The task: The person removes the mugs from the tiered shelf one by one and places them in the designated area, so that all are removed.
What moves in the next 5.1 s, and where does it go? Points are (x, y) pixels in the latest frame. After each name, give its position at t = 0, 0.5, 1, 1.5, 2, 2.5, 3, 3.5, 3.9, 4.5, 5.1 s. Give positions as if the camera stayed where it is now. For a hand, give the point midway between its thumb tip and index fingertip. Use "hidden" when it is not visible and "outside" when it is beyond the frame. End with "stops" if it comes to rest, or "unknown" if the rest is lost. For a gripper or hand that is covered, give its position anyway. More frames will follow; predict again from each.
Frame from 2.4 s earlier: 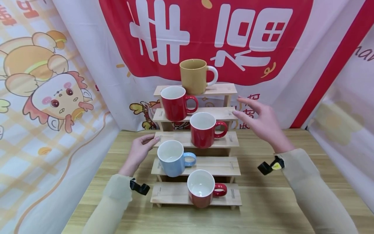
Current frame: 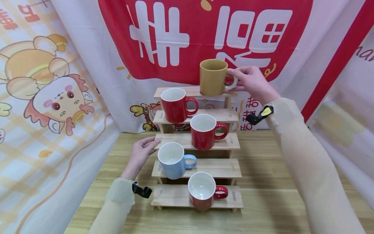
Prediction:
mustard yellow mug with white handle: (213, 77) (244, 77) (267, 89) (259, 115) (249, 132) (248, 132) (247, 134) stops
right hand: (224, 73) (257, 73) (280, 87) (270, 115) (257, 132) (254, 133) (252, 137) (250, 141) (255, 127) (237, 101) (196, 98)

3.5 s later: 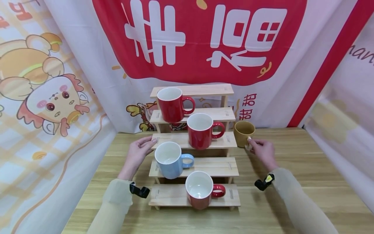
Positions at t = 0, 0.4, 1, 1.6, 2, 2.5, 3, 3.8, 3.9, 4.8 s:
red mug with white inside: (171, 105) (171, 105) (171, 105) (171, 105) (171, 105) (171, 105) (171, 105) (170, 105) (170, 104) (197, 91)
right hand: (246, 139) (251, 126) (233, 100) (192, 97) (183, 100) (180, 101) (182, 100) (182, 100) (182, 99) (210, 87)

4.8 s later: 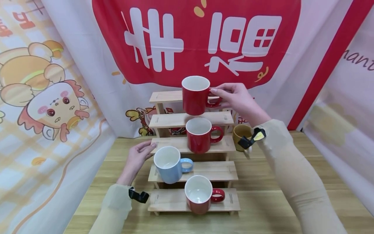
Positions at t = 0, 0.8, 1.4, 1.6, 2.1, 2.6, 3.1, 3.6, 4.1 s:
red mug with white inside: (195, 95) (237, 95) (267, 103) (274, 108) (277, 118) (271, 125) (266, 135) stops
right hand: (208, 91) (251, 93) (281, 105) (286, 111) (285, 120) (277, 128) (273, 136) (272, 138) (270, 139)

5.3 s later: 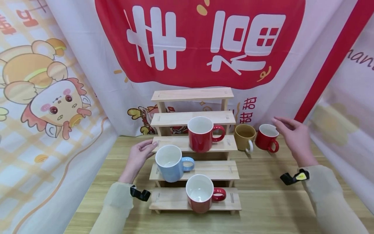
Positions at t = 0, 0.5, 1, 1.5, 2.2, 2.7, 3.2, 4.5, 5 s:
red mug with white inside: (200, 134) (200, 134) (200, 134) (201, 134) (201, 134) (201, 134) (213, 133) (281, 121) (294, 120)
right hand: (271, 119) (241, 117) (217, 126) (213, 126) (213, 127) (214, 128) (226, 128) (296, 124) (306, 122)

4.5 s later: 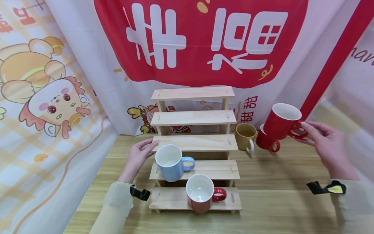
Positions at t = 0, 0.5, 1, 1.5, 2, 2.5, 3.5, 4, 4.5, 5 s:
red mug with white inside: (282, 121) (296, 119) (298, 119) (291, 129) (291, 134) stops
right hand: (298, 124) (308, 121) (307, 121) (298, 131) (297, 136) (295, 139) (297, 117) (272, 112) (242, 120) (213, 138)

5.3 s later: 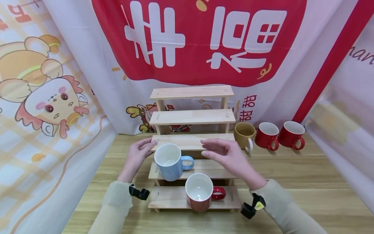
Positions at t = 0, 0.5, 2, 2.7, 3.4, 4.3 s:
light blue mug: (169, 162) (169, 162) (169, 162) (172, 156) (193, 146) (222, 142)
right hand: (200, 148) (186, 158) (181, 159) (186, 154) (207, 145) (236, 142)

